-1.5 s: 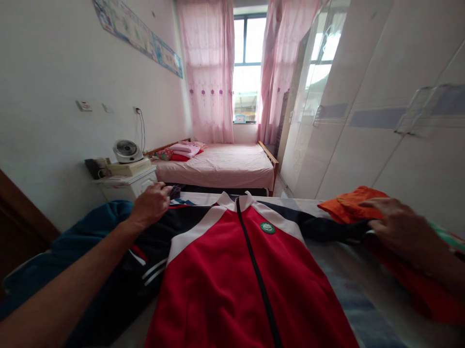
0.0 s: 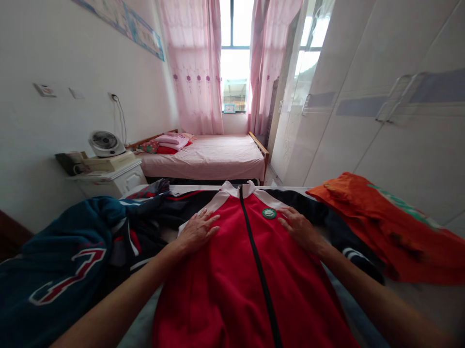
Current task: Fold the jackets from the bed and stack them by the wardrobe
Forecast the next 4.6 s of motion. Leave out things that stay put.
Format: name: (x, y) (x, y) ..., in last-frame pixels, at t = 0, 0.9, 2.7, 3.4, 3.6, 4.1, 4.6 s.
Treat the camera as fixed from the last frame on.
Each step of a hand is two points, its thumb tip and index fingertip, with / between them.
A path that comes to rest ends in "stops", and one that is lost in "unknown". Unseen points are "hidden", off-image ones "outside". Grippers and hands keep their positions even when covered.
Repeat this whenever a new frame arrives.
red track jacket with navy sleeves: (246, 263) (252, 284) (244, 268) (244, 268) (244, 268) (244, 264) (246, 276)
left hand: (217, 227)/(219, 217) outside outside (181, 252)/(184, 237) (161, 246)/(156, 226) (142, 242)/(136, 232) (138, 236)/(153, 213)

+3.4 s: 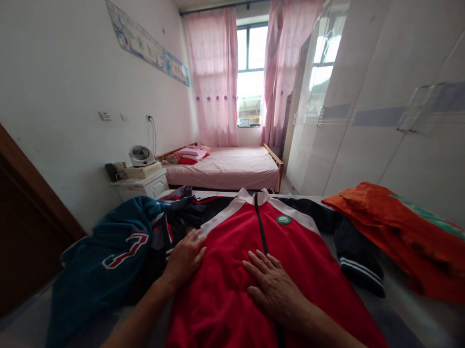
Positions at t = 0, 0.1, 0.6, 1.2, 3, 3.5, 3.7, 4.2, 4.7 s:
left hand: (203, 246)/(205, 234) (188, 239)/(184, 221) (173, 233)/(169, 225) (179, 221)/(187, 207) unknown
right hand: (249, 290)/(242, 264) (249, 289)/(241, 264) (249, 288)/(241, 264) (252, 283)/(243, 262) (298, 284)/(296, 283) (307, 311)/(297, 280) (294, 338)/(277, 314) (280, 347)/(272, 321) (326, 296)/(322, 265)

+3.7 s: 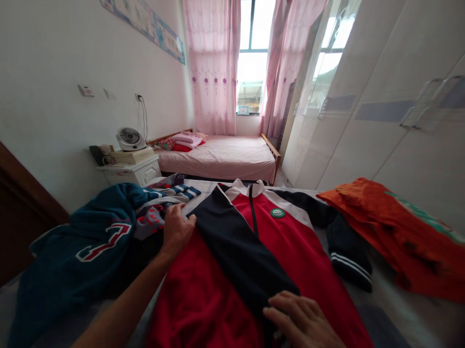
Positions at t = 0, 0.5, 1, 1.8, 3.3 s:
left hand: (197, 214)/(193, 204) (227, 217)/(223, 209) (244, 230)/(243, 219) (242, 228)/(256, 235) (235, 250)/(230, 253)
right hand: (281, 333)/(266, 309) (267, 343)/(261, 316) (317, 292)/(316, 261) (321, 225)/(308, 218) (297, 230)/(290, 218)

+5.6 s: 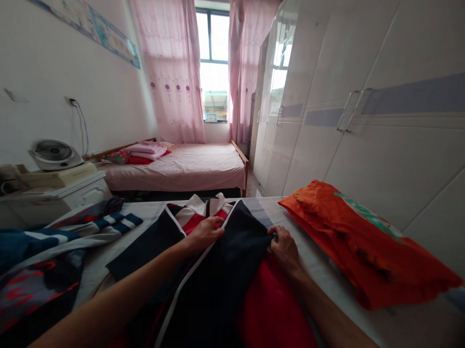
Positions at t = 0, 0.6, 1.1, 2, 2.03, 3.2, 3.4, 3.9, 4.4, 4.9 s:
red track jacket with navy sleeves: (211, 280) (206, 297) (203, 317) outside outside (209, 287) (208, 277) (201, 292) outside outside
left hand: (227, 230)/(228, 224) (162, 342)/(175, 292) outside/(167, 303) outside outside (160, 226)/(159, 217) (167, 217)/(163, 211) (156, 205)/(162, 197) outside outside
right hand: (276, 239)/(269, 234) (282, 240)/(278, 227) (271, 275)/(262, 257) outside/(239, 338) outside/(237, 340) (242, 210)/(245, 201) (237, 209)/(239, 206) (236, 202)/(237, 192) outside outside

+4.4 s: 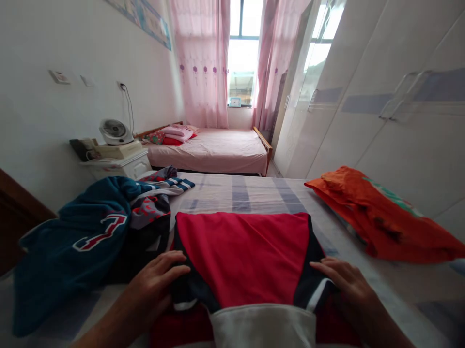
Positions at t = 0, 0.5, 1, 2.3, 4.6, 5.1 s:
red track jacket with navy sleeves: (246, 276) (248, 285) (248, 279) (248, 279) (293, 275) (304, 285)
left hand: (171, 283)/(190, 275) (159, 291)/(175, 295) (196, 265)/(205, 262) (210, 227)/(212, 210) unknown
right hand: (327, 285)/(312, 268) (341, 287)/(321, 276) (302, 272)/(286, 266) (285, 218)/(284, 205) (315, 257)/(289, 243) (334, 275)/(328, 243)

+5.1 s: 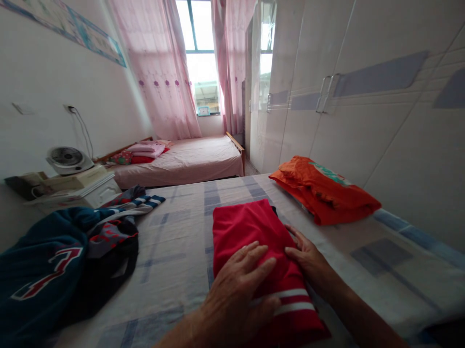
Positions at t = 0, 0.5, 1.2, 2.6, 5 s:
red track jacket with navy sleeves: (258, 263) (256, 260) (256, 260) (256, 260) (404, 251)
left hand: (279, 298)/(281, 262) (293, 340)/(297, 293) (236, 240)/(242, 228) (233, 240)/(239, 229) (226, 237)/(229, 233)
right hand: (285, 248)/(282, 223) (261, 227)/(256, 208) (254, 222)/(254, 211) (255, 221)/(254, 211) (418, 256)/(429, 254)

